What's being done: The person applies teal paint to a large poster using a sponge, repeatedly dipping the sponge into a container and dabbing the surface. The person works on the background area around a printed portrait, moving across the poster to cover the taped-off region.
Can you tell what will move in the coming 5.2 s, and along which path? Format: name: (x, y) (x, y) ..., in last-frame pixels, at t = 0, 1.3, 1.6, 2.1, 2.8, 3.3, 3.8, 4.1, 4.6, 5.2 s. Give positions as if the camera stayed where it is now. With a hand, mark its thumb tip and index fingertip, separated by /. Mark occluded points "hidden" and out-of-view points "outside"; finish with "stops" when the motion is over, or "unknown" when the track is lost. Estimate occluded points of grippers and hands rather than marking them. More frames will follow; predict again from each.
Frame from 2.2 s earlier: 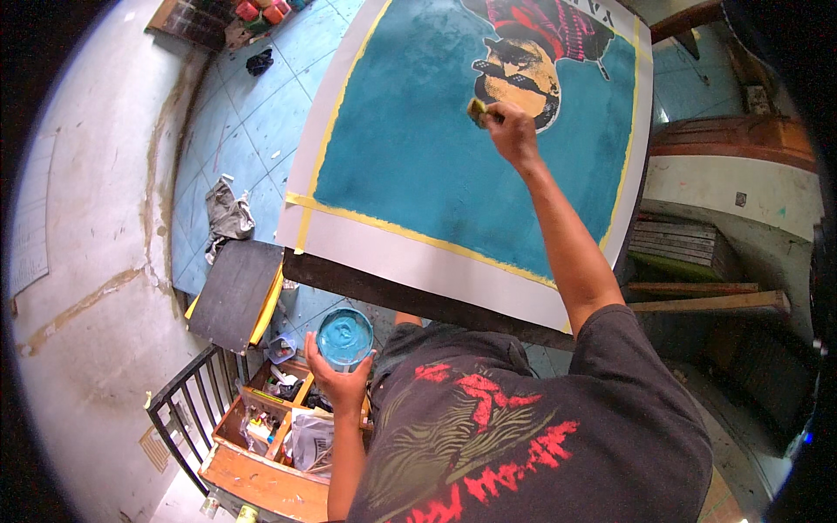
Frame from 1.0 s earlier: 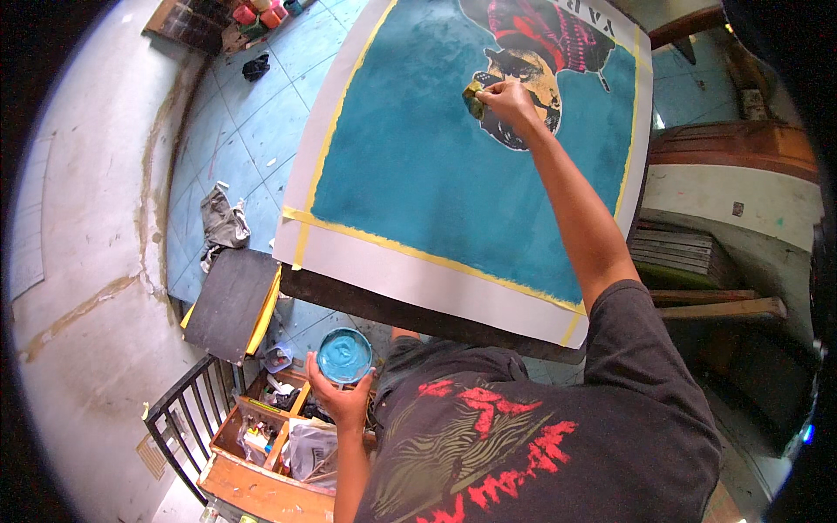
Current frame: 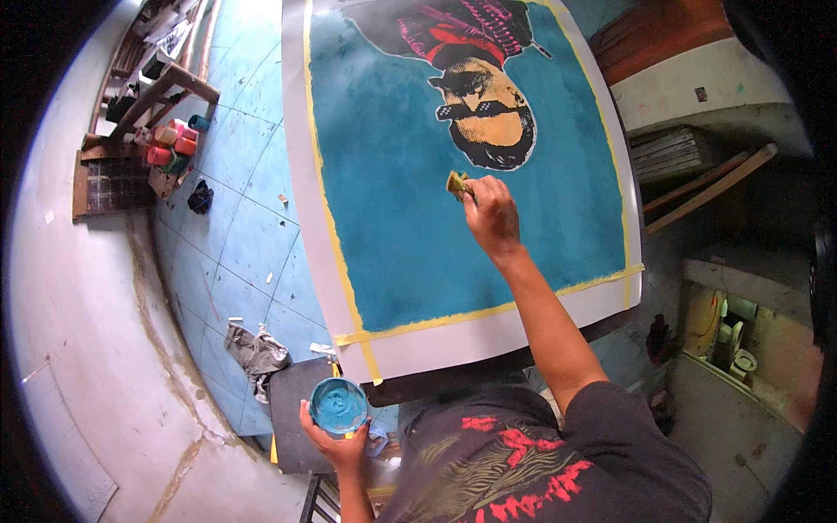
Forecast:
yellow paint-stained sponge: (458, 184) (474, 154) (468, 155) (468, 163) (484, 182) (497, 193) (486, 205) (490, 212) (473, 208) (491, 258)
clear cup of teal paint: (337, 405) (336, 401) (338, 405) (336, 407) (342, 405) (353, 404) (367, 402) (384, 405) (412, 418) (437, 445)
left hand: (370, 418)/(302, 404) (372, 413)/(300, 401) (372, 415)/(303, 402) (371, 416)/(301, 405) (379, 416)/(306, 404) (388, 414)/(315, 404) (405, 416)/(328, 404) (421, 416)/(341, 404) (450, 424)/(374, 425) (475, 442)/(400, 456)
right hand: (464, 197)/(467, 187) (478, 145)/(476, 149) (470, 149)/(471, 155) (470, 158)/(474, 162) (490, 183)/(492, 177) (506, 193)/(506, 187) (501, 209)/(499, 205) (501, 216)/(500, 210) (483, 209)/(485, 209) (504, 261)/(502, 259)

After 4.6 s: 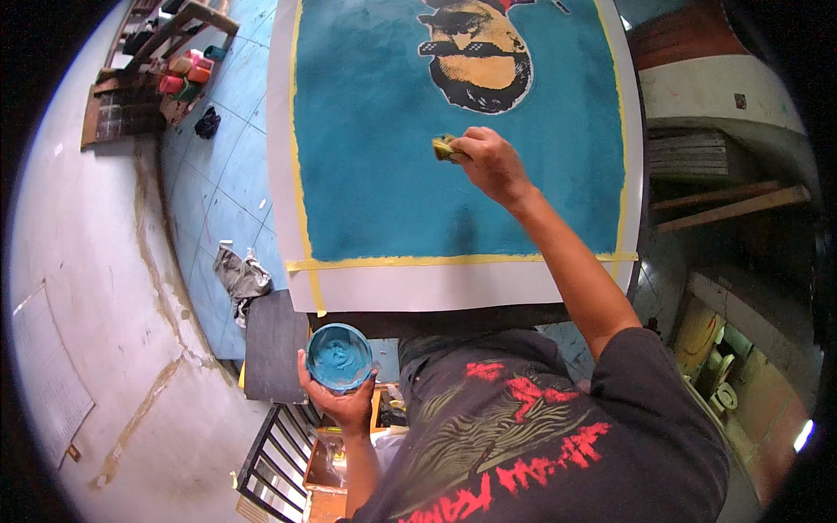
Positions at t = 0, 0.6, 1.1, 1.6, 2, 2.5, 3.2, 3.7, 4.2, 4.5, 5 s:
yellow paint-stained sponge: (445, 149) (459, 206) (466, 215) (476, 222) (477, 235) (481, 240) (491, 238) (501, 239) (473, 217) (465, 184) (463, 162)
clear cup of teal paint: (340, 357) (361, 391) (336, 403) (334, 409) (333, 414) (377, 416) (384, 415) (380, 412) (383, 416) (388, 417) (393, 416)
left hand: (377, 372)/(301, 356) (401, 399)/(323, 394) (375, 413)/(303, 406) unknown
right hand: (455, 152)/(458, 153) (473, 212)/(471, 209) (474, 225)/(475, 220) (485, 227)/(485, 222) (486, 233)/(486, 228) (492, 241)/(493, 242) (506, 242)/(505, 242) (514, 244)/(512, 243) (482, 215)/(480, 212) (479, 184)/(477, 183) (478, 164)/(473, 164)

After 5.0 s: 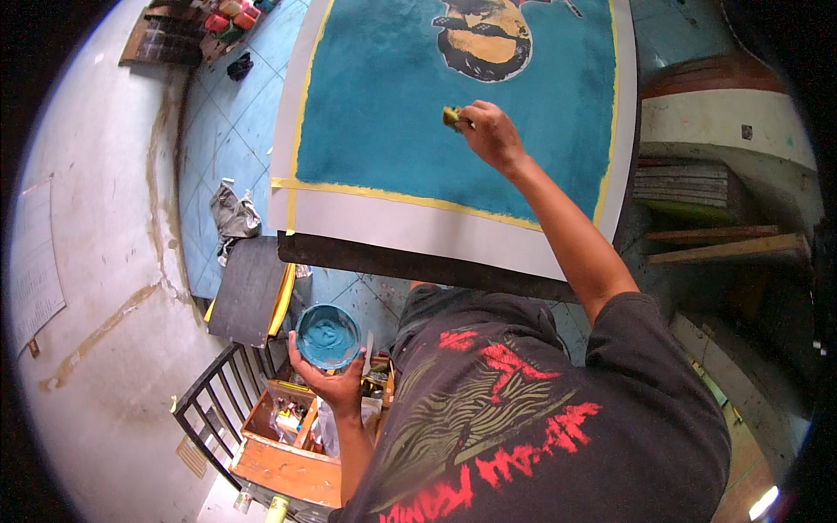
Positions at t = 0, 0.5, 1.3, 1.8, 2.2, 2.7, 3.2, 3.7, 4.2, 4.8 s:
yellow paint-stained sponge: (452, 118) (461, 112) (489, 119) (546, 194) (481, 254) (510, 246) (499, 152) (493, 113) (507, 97) (509, 91)
clear cup of teal paint: (327, 336) (336, 337) (350, 332) (441, 241) (468, 252) (423, 270) (374, 294) (393, 310) (397, 315) (400, 319)
left hand: (364, 349)/(292, 336) (373, 350)/(300, 337) (388, 344)/(311, 328) (456, 269)/(410, 219) (472, 280)/(447, 226) (439, 303)/(393, 244) (396, 315)/(338, 285) (422, 327)/(358, 307) (425, 330)/(361, 313) (430, 335)/(365, 320)
right hand: (466, 121)/(462, 121) (470, 113)/(471, 114) (502, 119)/(499, 116) (566, 192)/(554, 190) (494, 270)/(496, 256) (532, 252)/(517, 249) (506, 157)/(507, 152) (500, 118)/(501, 112) (515, 96)/(517, 93) (516, 93)/(517, 89)

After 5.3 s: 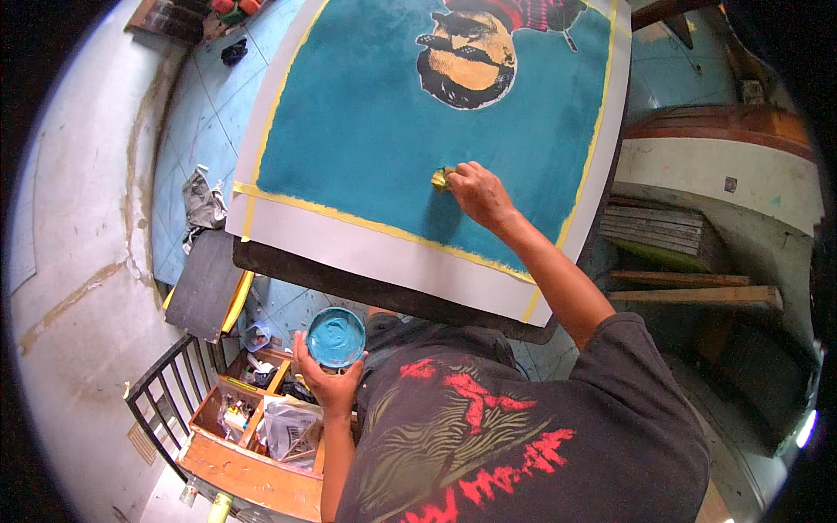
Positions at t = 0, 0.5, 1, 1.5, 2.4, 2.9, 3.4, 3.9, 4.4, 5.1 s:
yellow paint-stained sponge: (442, 179) (440, 154) (455, 149) (440, 177) (441, 176) (443, 142) (489, 123) (469, 131) (472, 143) (489, 119)
right hand: (455, 186)/(456, 185) (449, 159)/(451, 159) (464, 145)/(463, 139) (449, 180)/(450, 179) (451, 183)/(450, 180) (454, 148)/(455, 143) (495, 119)/(497, 116) (477, 132)/(478, 128) (481, 150)/(480, 143) (493, 115)/(495, 119)

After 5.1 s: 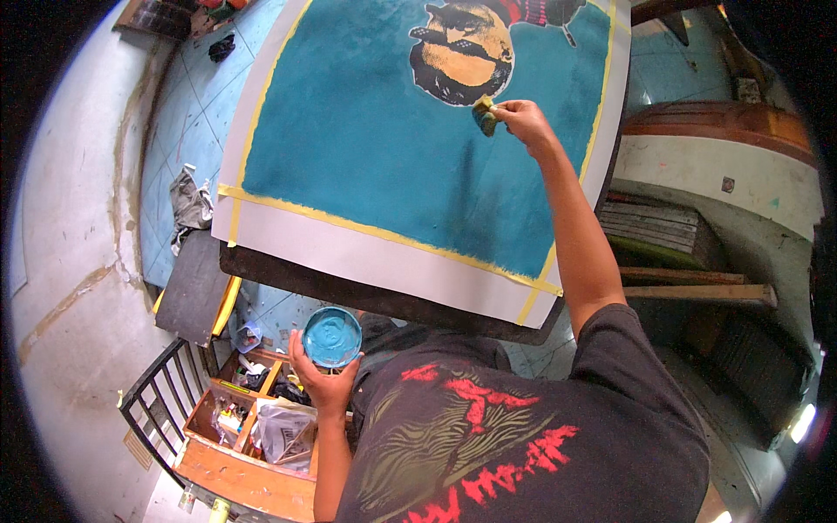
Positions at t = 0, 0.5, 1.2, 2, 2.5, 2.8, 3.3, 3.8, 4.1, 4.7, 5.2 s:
yellow paint-stained sponge: (484, 115) (498, 115) (477, 126) (489, 131) (462, 156) (455, 165) (458, 174) (452, 174) (443, 191) (424, 199) (411, 189)
right hand: (488, 111)/(489, 115) (504, 114)/(503, 110) (489, 124)/(483, 118) (501, 128)/(494, 123) (475, 154)/(472, 148) (467, 170)/(466, 164) (470, 181)/(468, 176) (463, 178)/(461, 171) (453, 200)/(451, 194) (435, 209)/(431, 204) (419, 197)/(417, 192)

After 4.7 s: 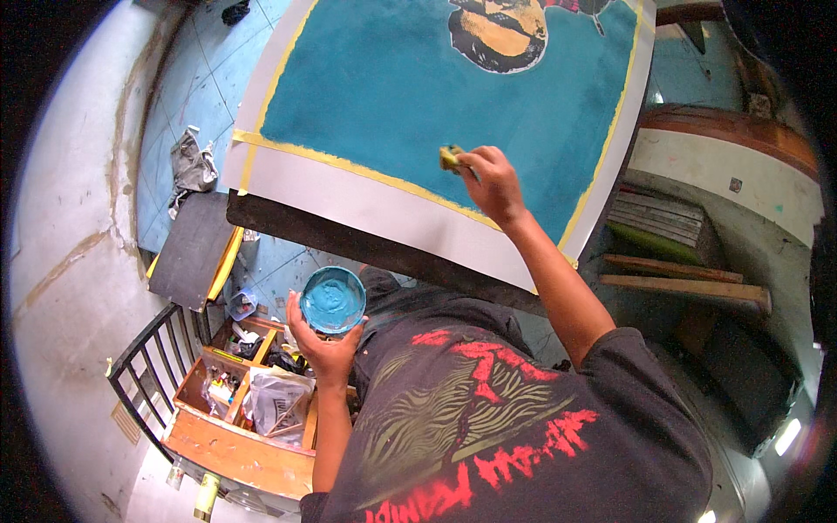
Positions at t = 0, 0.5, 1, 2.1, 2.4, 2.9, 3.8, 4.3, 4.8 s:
yellow paint-stained sponge: (450, 158) (438, 147) (437, 136) (477, 74) (434, 99) (428, 103) (502, 161) (564, 237) (594, 267)
clear cup of teal paint: (333, 300) (331, 300) (332, 300) (328, 301) hidden hidden (349, 313) (350, 295) (428, 311)
right hand: (460, 170)/(457, 164) (445, 156)/(443, 151) (449, 138)/(449, 134) (483, 81)/(483, 78) (449, 106)/(450, 102) (442, 111)/(439, 106) (509, 163)/(508, 158) (576, 241)/(569, 238) (602, 275)/(595, 271)

